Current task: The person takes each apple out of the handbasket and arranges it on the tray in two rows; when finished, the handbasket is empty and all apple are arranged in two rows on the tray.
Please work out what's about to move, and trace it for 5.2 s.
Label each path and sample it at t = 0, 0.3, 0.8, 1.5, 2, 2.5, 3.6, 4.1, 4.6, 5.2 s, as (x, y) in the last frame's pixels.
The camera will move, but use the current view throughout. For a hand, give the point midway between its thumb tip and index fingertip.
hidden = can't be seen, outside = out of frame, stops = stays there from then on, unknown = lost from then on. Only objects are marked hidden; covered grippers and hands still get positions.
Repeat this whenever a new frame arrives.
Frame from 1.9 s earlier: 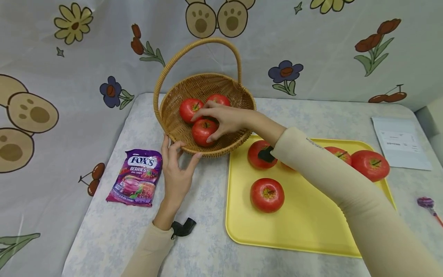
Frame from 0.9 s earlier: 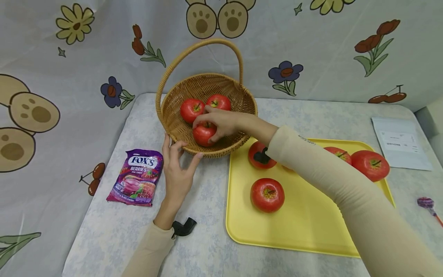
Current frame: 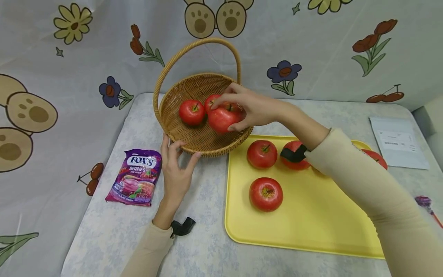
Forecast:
red apple: (224, 118) (236, 118) (258, 123) (299, 164) (304, 187) (303, 191) stops
right hand: (223, 121) (236, 120) (264, 129) (303, 173) (305, 195) (303, 200) (302, 201) (281, 155) (236, 117) (211, 107)

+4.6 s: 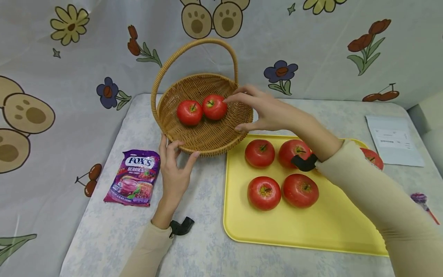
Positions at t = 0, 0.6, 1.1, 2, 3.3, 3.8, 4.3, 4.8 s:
red apple: (215, 107) (215, 107) (212, 107) (213, 112) (231, 105) (254, 114) (298, 139) (335, 168)
right hand: (233, 117) (209, 107) (208, 109) (211, 115) (230, 110) (257, 120) (303, 147) (340, 178)

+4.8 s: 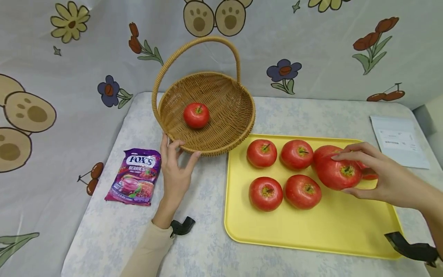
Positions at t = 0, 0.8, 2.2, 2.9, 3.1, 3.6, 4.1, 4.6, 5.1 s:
red apple: (339, 170) (340, 193) stops
red apple: (196, 115) (196, 115) (196, 115) (196, 115) (196, 115) (196, 115) (195, 116) (199, 120) (208, 111)
right hand: (344, 179) (341, 200) (301, 155) (229, 123) (212, 115) (196, 114) (196, 121) (198, 124) (206, 115)

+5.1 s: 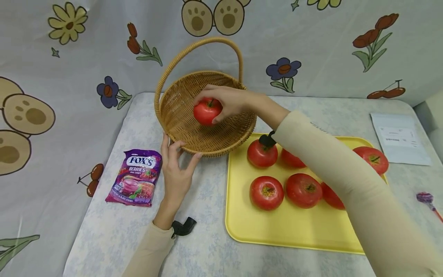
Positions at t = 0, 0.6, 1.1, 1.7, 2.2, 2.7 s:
red apple: (208, 112) (259, 113) (319, 136) (381, 174) (388, 196) (382, 196)
right hand: (206, 115) (263, 118) (324, 144) (387, 183) (394, 205) (383, 204)

